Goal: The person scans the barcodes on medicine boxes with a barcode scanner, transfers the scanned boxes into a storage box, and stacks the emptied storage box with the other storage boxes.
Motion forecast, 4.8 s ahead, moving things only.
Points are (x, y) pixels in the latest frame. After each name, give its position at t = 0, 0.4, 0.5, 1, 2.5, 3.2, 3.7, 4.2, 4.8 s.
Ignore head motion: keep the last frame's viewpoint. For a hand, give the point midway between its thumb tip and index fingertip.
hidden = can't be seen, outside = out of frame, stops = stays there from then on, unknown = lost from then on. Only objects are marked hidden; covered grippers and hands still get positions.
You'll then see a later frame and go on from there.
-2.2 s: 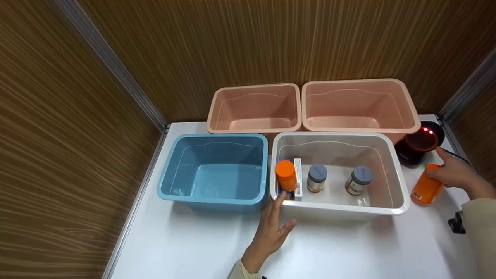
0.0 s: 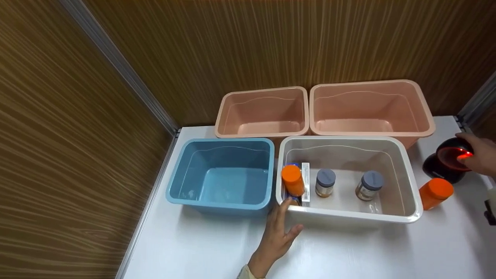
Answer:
orange bottle: (435, 194) (435, 194) (435, 194) (449, 175) (464, 177) (456, 173) (460, 175) (459, 185) (453, 178)

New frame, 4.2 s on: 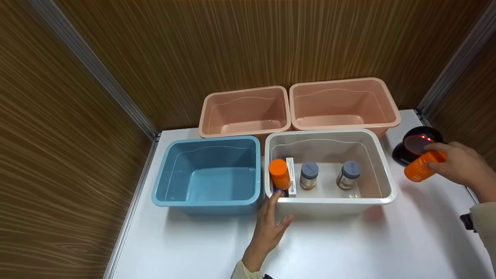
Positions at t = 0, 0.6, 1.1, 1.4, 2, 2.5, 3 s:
orange bottle: (424, 167) (418, 161) (420, 154) (420, 154) (416, 136) (364, 114) (312, 107)
left hand: (291, 200) (290, 200) (290, 201) (291, 200) (292, 201) (284, 193) (284, 183)
right hand: (429, 156) (419, 150) (424, 144) (423, 144) (419, 122) (367, 101) (311, 93)

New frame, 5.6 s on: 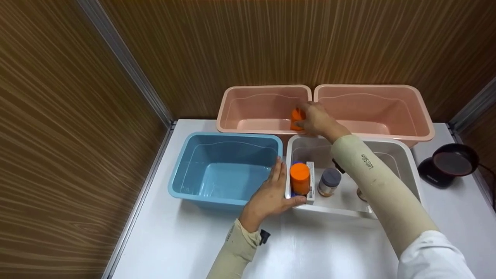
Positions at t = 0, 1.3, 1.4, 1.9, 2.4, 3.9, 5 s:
orange bottle: (300, 178) (300, 178) (300, 178) (300, 178) (300, 178) (332, 161) (449, 144)
right hand: (298, 116) (304, 117) (306, 119) (306, 149) (300, 172) (334, 150) (457, 135)

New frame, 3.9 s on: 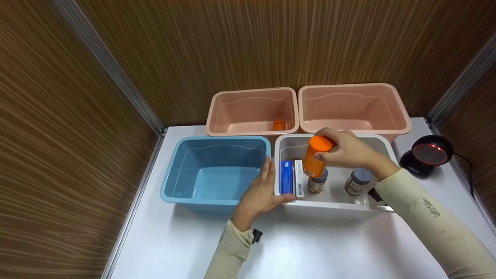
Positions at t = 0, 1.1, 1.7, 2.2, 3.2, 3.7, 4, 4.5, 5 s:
orange bottle: (316, 157) (422, 135) (434, 146) (432, 153) (427, 161) (429, 158) (429, 159) (430, 156) (428, 135)
right hand: (318, 147) (429, 126) (438, 140) (434, 142) (427, 150) (431, 152) (430, 146) (433, 146) (434, 123)

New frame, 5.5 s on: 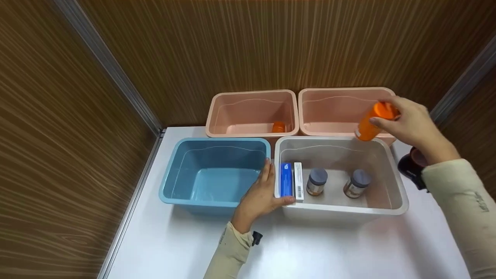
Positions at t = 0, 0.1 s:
orange bottle: (374, 122) (360, 118)
right hand: (377, 109) (362, 107)

